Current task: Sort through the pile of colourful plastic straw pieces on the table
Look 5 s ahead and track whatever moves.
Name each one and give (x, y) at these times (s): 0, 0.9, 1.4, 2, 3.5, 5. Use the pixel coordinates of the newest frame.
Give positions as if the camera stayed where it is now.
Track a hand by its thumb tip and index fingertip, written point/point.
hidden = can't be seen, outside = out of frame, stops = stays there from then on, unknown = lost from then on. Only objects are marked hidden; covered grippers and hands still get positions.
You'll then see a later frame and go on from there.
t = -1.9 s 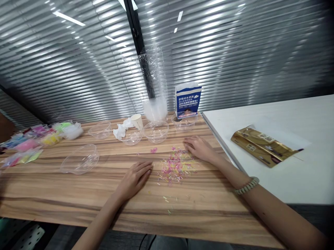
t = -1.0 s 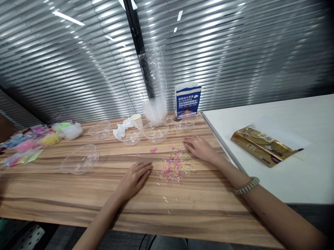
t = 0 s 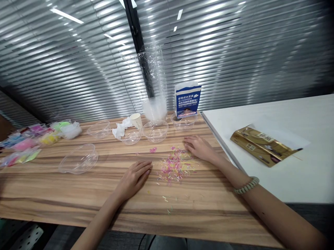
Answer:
left hand: (148, 173)/(154, 166) (148, 173)/(154, 166) (148, 173)/(153, 166) (147, 172)/(153, 167) (147, 172)/(153, 167) (141, 166)/(143, 157)

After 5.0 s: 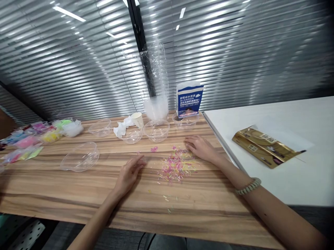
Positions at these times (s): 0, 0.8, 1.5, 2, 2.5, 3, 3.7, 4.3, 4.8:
left hand: (142, 165)/(144, 156) (143, 168)/(143, 155) (142, 168)/(145, 158) (147, 168)/(151, 164) (190, 169)/(203, 169) (188, 162)/(196, 160) (157, 161)/(166, 153) (130, 143)/(132, 149) (147, 150)/(151, 144)
right hand: (187, 144)/(183, 143) (187, 144)/(183, 142) (187, 144)/(183, 142) (187, 144)/(183, 143) (188, 142)/(185, 143) (189, 141)/(186, 142) (190, 143)/(185, 142) (189, 144)/(185, 143) (201, 164)/(199, 163)

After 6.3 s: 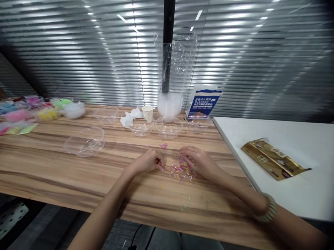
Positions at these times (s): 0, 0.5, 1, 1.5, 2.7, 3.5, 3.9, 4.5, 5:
pile of colourful plastic straw pieces: (177, 167) (184, 164) (185, 163) (185, 163) (185, 163) (187, 160) (187, 163) stops
left hand: (158, 167)/(163, 170) (169, 175)/(172, 176) (174, 176)/(176, 180) (158, 167)/(160, 171) (164, 184)/(170, 165) (168, 193)/(173, 174) (171, 203)/(178, 183) (184, 215)/(189, 190) (195, 216)/(196, 192)
right hand: (184, 157)/(179, 157) (199, 169)/(191, 167) (198, 170)/(190, 169) (196, 171)/(189, 170) (196, 172)/(191, 173) (187, 193)/(175, 177) (189, 195)/(175, 182) (194, 192)/(181, 186) (205, 195)/(191, 188)

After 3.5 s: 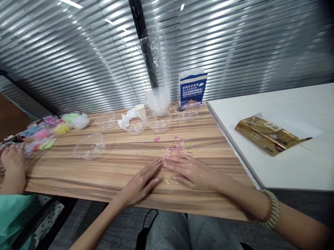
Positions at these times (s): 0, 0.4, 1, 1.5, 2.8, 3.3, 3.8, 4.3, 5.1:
left hand: (158, 181)/(163, 164) (160, 189)/(166, 171) (170, 197)/(175, 176) (179, 197)/(182, 177) (170, 199)/(173, 179) (183, 200)/(186, 177) (182, 199)/(185, 175) (193, 209)/(199, 184) (220, 236)/(220, 202)
right hand: (175, 179)/(163, 167) (176, 181)/(163, 171) (178, 177)/(167, 173) (188, 178)/(176, 174) (189, 188)/(175, 178) (207, 184)/(192, 170) (206, 188)/(193, 171) (210, 194)/(195, 176) (220, 187)/(205, 171)

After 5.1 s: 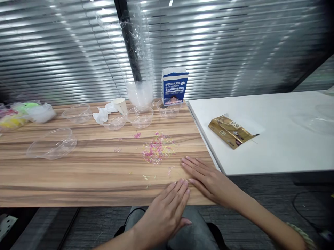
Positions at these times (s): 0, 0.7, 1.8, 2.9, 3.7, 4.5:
left hand: (189, 222)/(191, 193) (201, 192)/(193, 168) (169, 164)/(172, 169) (129, 189)/(130, 168) (129, 187)/(125, 164) (124, 189)/(127, 170)
right hand: (192, 179)/(180, 165) (202, 190)/(190, 174) (196, 201)/(184, 184) (147, 205)/(147, 179) (153, 213)/(151, 187) (147, 186)/(141, 166)

